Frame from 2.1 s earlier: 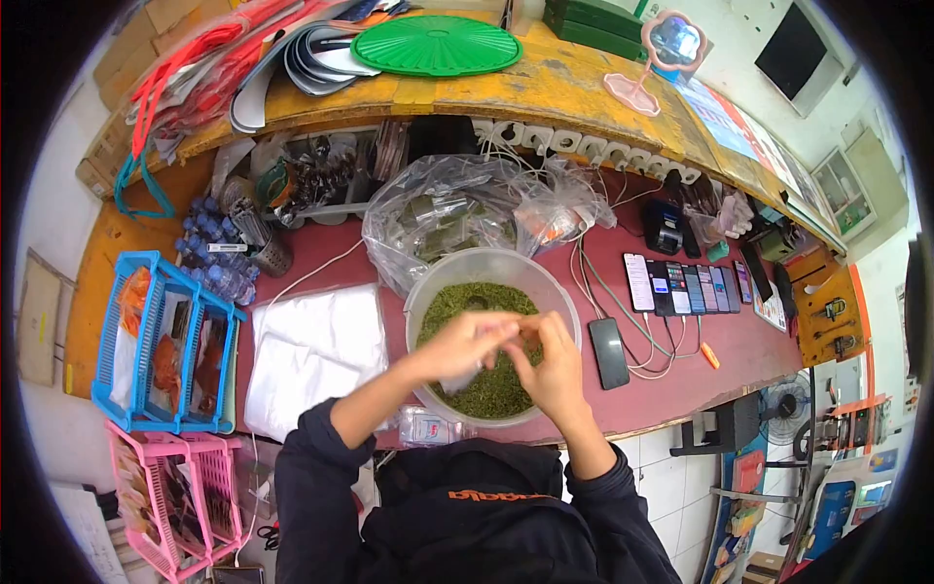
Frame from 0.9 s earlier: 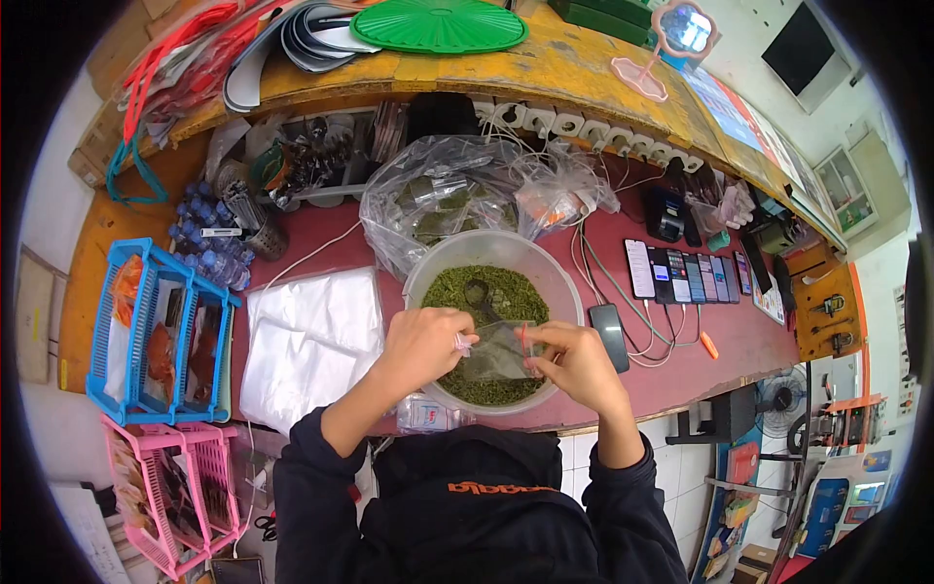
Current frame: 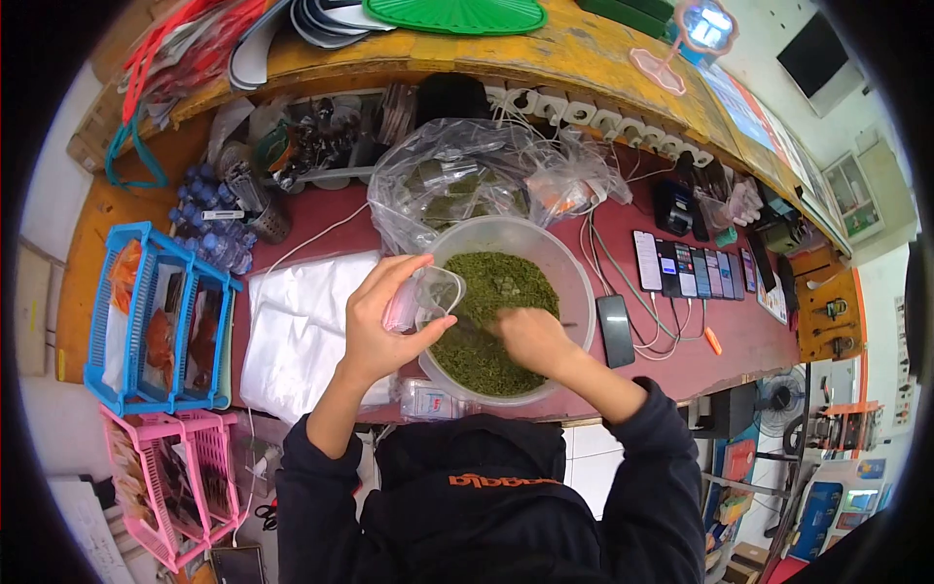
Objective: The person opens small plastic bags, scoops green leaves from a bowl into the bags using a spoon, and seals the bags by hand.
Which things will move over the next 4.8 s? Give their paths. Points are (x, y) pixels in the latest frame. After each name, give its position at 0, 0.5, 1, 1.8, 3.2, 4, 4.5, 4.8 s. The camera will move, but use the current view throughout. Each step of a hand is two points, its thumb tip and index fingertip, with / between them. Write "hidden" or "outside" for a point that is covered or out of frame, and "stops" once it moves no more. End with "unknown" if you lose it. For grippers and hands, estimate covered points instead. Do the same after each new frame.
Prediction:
black long-handled spoon: (504, 330) (508, 314) (575, 319) (560, 340) (548, 344) (554, 338) (500, 334) (500, 334)
bunch of small empty zip bags: (400, 307) (383, 306) (373, 307) (424, 318) (429, 317) (462, 330) (447, 335) (447, 325)
small clear zip bag: (435, 295) (417, 293) (402, 293) (458, 308) (456, 301) (488, 322) (489, 347) (501, 355)
left hand: (446, 318)/(428, 257) (427, 319)/(407, 255) (420, 320)/(398, 257) (465, 334)/(452, 278) (465, 319)/(444, 275) (495, 341)/(482, 292) (482, 334)/(478, 296) (487, 328)/(491, 323)
right hand: (503, 335)/(497, 334) (497, 312)/(503, 315) (566, 333)/(570, 335) (556, 339)/(557, 335) (538, 339)/(540, 336) (566, 335)/(566, 325) (517, 347)/(517, 338) (531, 347)/(534, 336)

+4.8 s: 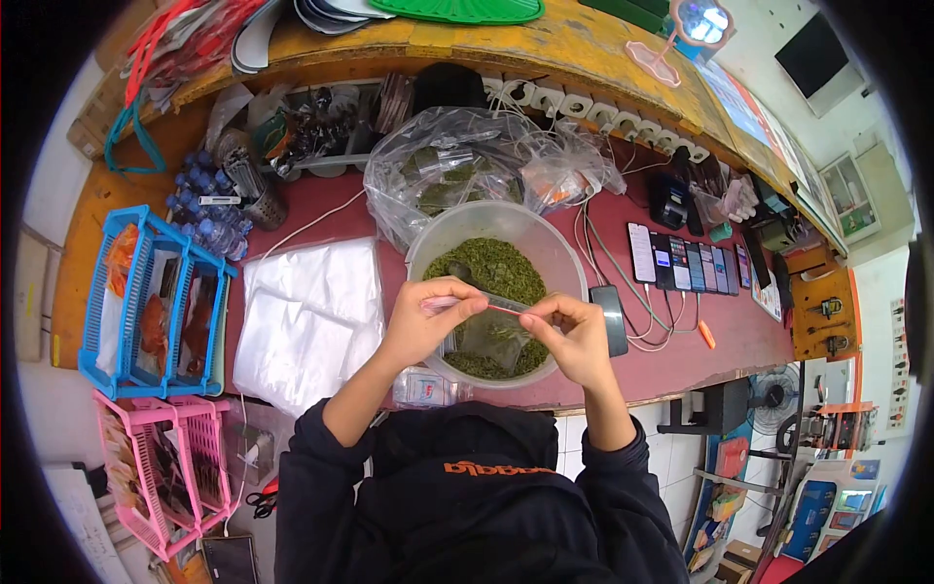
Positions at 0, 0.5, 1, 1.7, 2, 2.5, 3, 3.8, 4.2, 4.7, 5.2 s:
black long-handled spoon: (490, 295) (490, 295) (490, 295) (490, 295) (490, 295) (490, 295) (490, 295) (489, 288) (533, 271) (543, 316) (560, 291)
bunch of small empty zip bags: (439, 304) (449, 316) (436, 313) (447, 354) (467, 344) (473, 348) (468, 316) (425, 298) (400, 296) (415, 292) (461, 301)
small clear zip bag: hidden hidden hidden (458, 323) (490, 325) (480, 318) (499, 323) (459, 290) (437, 285) (450, 281) (484, 298)
left hand: (480, 307)/(483, 302) (480, 310)/(479, 306) (474, 304)/(472, 302) (467, 289)/(493, 296) (483, 287)/(507, 292) (501, 338)/(488, 340) (486, 330)/(485, 287) (468, 311)/(455, 260) (446, 307)/(427, 253) (456, 305)/(441, 255) (499, 317)/(482, 267)
right hand: (523, 326)/(527, 316) (522, 326)/(526, 326) (526, 333)/(528, 331) (474, 314)/(474, 290) (504, 302)/(505, 299) (501, 340)/(509, 348) (527, 341)/(524, 325) (482, 286)/(486, 281) (522, 282)/(525, 285) (539, 327)/(538, 317) (563, 302)/(562, 289)

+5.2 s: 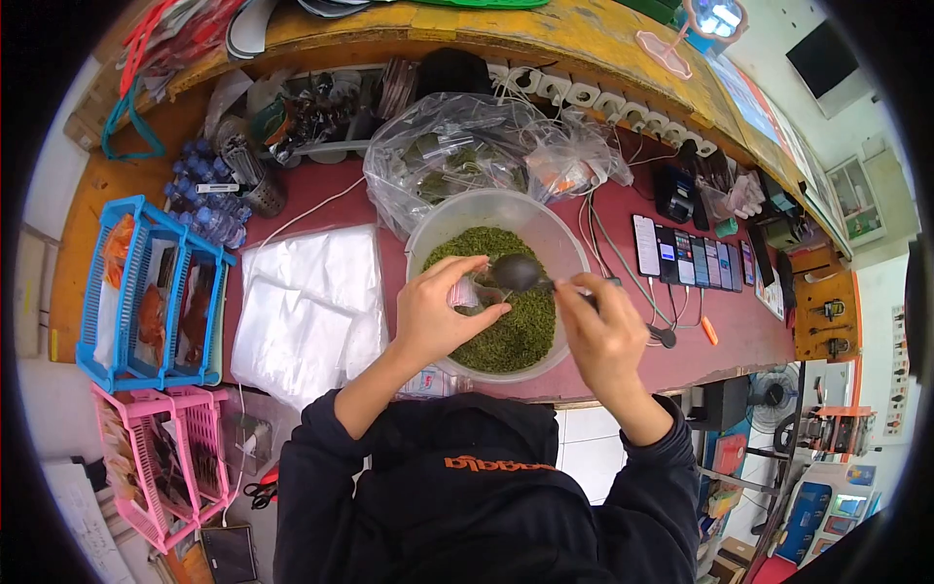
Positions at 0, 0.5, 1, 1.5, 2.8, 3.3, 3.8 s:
black long-handled spoon: (566, 288) (527, 286) (491, 284) stops
bunch of small empty zip bags: (461, 293) (440, 300) (456, 313) (416, 147) (463, 305) (480, 302) (399, 277)
small clear zip bag: (486, 291) (483, 314) (496, 336) (468, 146) hidden hidden hidden
small clear zip bag: hidden hidden hidden hidden (500, 311) (500, 296) (435, 270)
left hand: (500, 310)/(484, 259) (475, 305)/(480, 274) (494, 313)/(496, 306) (453, 138)/(446, 120) (501, 309)/(478, 302) (506, 318)/(501, 270) (448, 294)/(428, 236)
right hand: (567, 297)/(567, 284) (513, 316)/(509, 301) (509, 320)/(512, 315) (597, 287)/(590, 301) (527, 318)/(539, 325) (523, 301)/(525, 279) (498, 276)/(498, 272)

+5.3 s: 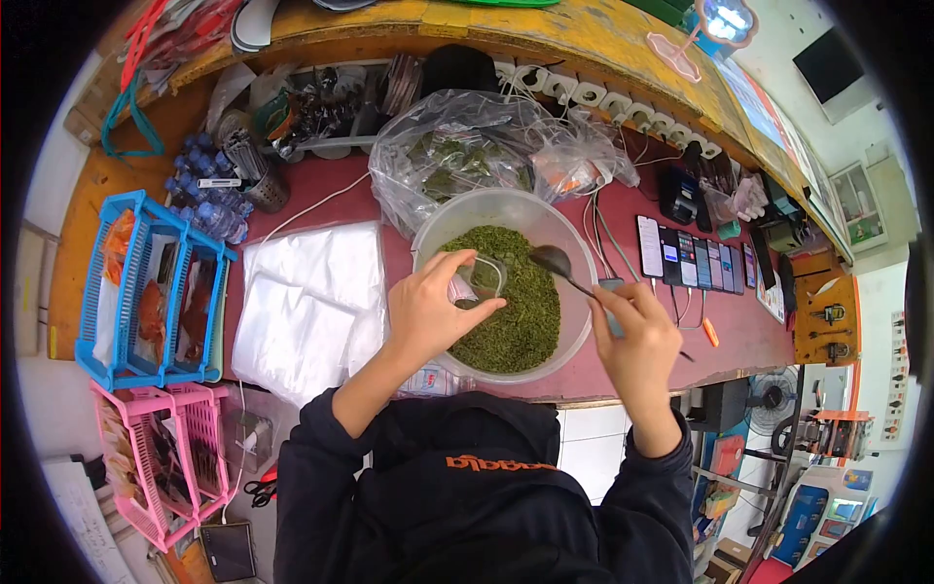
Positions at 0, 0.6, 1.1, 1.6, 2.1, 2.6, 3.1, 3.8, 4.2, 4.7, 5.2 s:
black long-handled spoon: (587, 291) (515, 288) (515, 288) (515, 288) (515, 288) (515, 288) (515, 288) (500, 282) (533, 320) (564, 310) (562, 304)
bunch of small empty zip bags: (460, 288) (445, 290) (453, 308) (455, 323) (470, 319) (481, 340) (494, 322) (421, 282) (408, 278) (431, 281) (436, 275)
small clear zip bag: (485, 280) (502, 313) (507, 330) (559, 151) hidden hidden hidden hidden hidden hidden hidden
small clear zip bag: hidden hidden hidden hidden (513, 301) (515, 324) (518, 313) (458, 278) (441, 270) (461, 276) (464, 267)
left hand: (496, 306)/(474, 257) (487, 295)/(492, 292) (494, 303)/(493, 297) (462, 257)/(497, 260) (485, 274)/(502, 272) (509, 335)/(495, 330) (522, 327)/(516, 293) (468, 306)/(449, 248) (455, 299)/(432, 236) (470, 305)/(453, 245) (477, 295)/(454, 248)
right hand: (595, 309)/(600, 294) (530, 302)/(531, 291) (528, 321)/(533, 319) (559, 192)/(572, 178) (542, 284)/(548, 280) (532, 318)/(544, 327) (533, 328)/(529, 307) (506, 278)/(503, 275) (540, 329)/(540, 327) (568, 318)/(569, 310) (559, 308)/(558, 300)

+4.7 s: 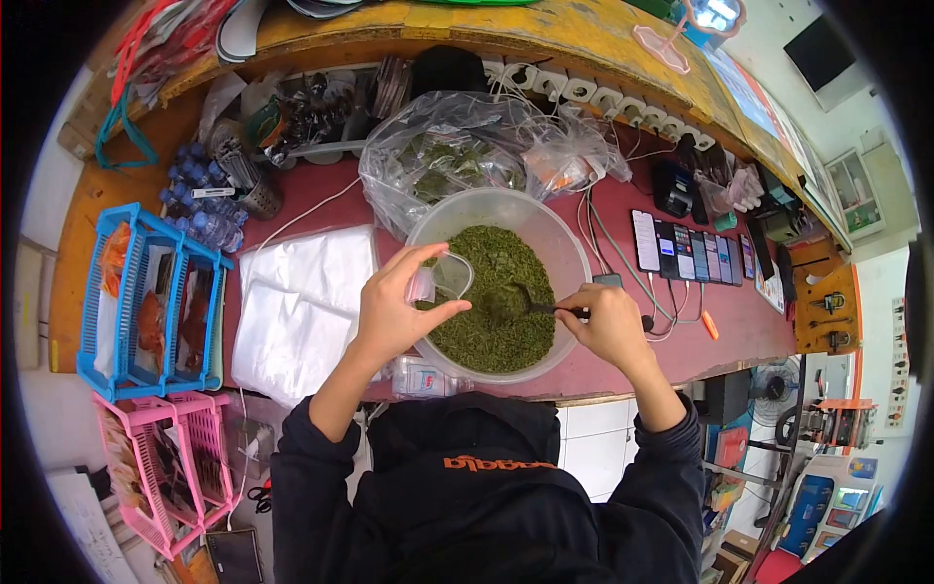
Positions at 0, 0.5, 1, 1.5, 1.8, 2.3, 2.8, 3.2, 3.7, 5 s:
black long-handled spoon: (555, 308) (553, 301) (543, 305) (549, 293) (539, 310) (561, 294) (544, 299) (532, 302) stops
bunch of small empty zip bags: (422, 283) (427, 277) (411, 277) (455, 288) (441, 286) (440, 289) (472, 316) (438, 302) (447, 322) (471, 328)
small clear zip bag: (451, 277) (455, 268) (440, 270) (477, 287) (470, 276) (464, 282) (487, 300) (492, 323) (497, 338) hidden
left hand: (462, 306)/(442, 247) (468, 296)/(443, 249) (454, 294)/(427, 242) (499, 308)/(476, 255) (479, 298)/(455, 248) (473, 305)/(455, 256) (492, 315)/(467, 262) (475, 307)/(477, 305) (482, 311)/(478, 308) (504, 323)/(498, 327)
right hand: (562, 316)/(563, 307) (552, 306)/(550, 298) (543, 314)/(544, 304) (566, 302)/(561, 290) (540, 311)/(542, 311) (566, 303)/(569, 291) (501, 314)/(504, 300) (517, 315)/(520, 304) (519, 331)/(523, 331) (506, 337)/(515, 341)

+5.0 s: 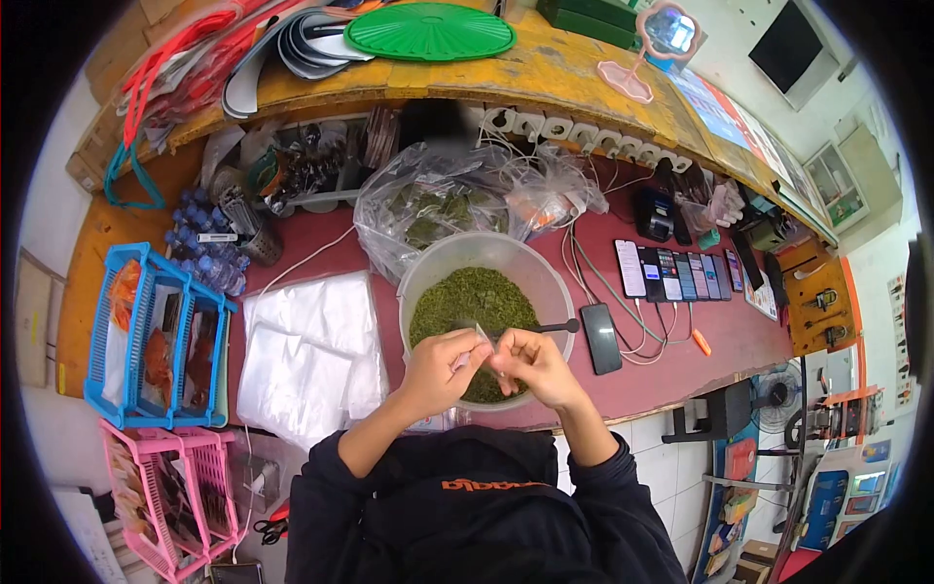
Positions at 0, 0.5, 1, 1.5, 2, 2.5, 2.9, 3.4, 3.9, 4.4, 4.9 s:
black long-handled spoon: (522, 330) (522, 330) (505, 329) (491, 345) (528, 335) (532, 314) (502, 313) (464, 313) stops
bunch of small empty zip bags: (460, 359) (445, 352) (411, 329) (390, 322) (414, 318) (452, 322) (454, 338) (434, 338) (411, 330) (446, 379) (457, 358)
small clear zip bag: (486, 349) (488, 356) (437, 322) (421, 310) (441, 309) (471, 317) (475, 323) (481, 366) (512, 323) hidden hidden
small clear zip bag: hidden hidden hidden hidden hidden hidden hidden hidden hidden (457, 352) (482, 340)
left hand: (489, 352)/(484, 356) (463, 362)/(460, 341) (439, 335)/(429, 300) (432, 330)/(417, 280) (454, 331)/(435, 277) (485, 337)/(467, 294) (478, 339)/(462, 288) (469, 337)/(474, 333) (454, 323)/(464, 321) (459, 319)/(484, 319) (483, 349)/(476, 354)
right hand: (491, 365)/(501, 369) (515, 366)/(517, 353) (501, 329)/(496, 321) (486, 353)/(485, 347) (531, 342)/(534, 336) (543, 319)/(544, 313) (493, 333)/(495, 325) (508, 343)/(512, 341) (572, 317)/(571, 323) (467, 337)/(469, 323) (486, 354)/(496, 360)

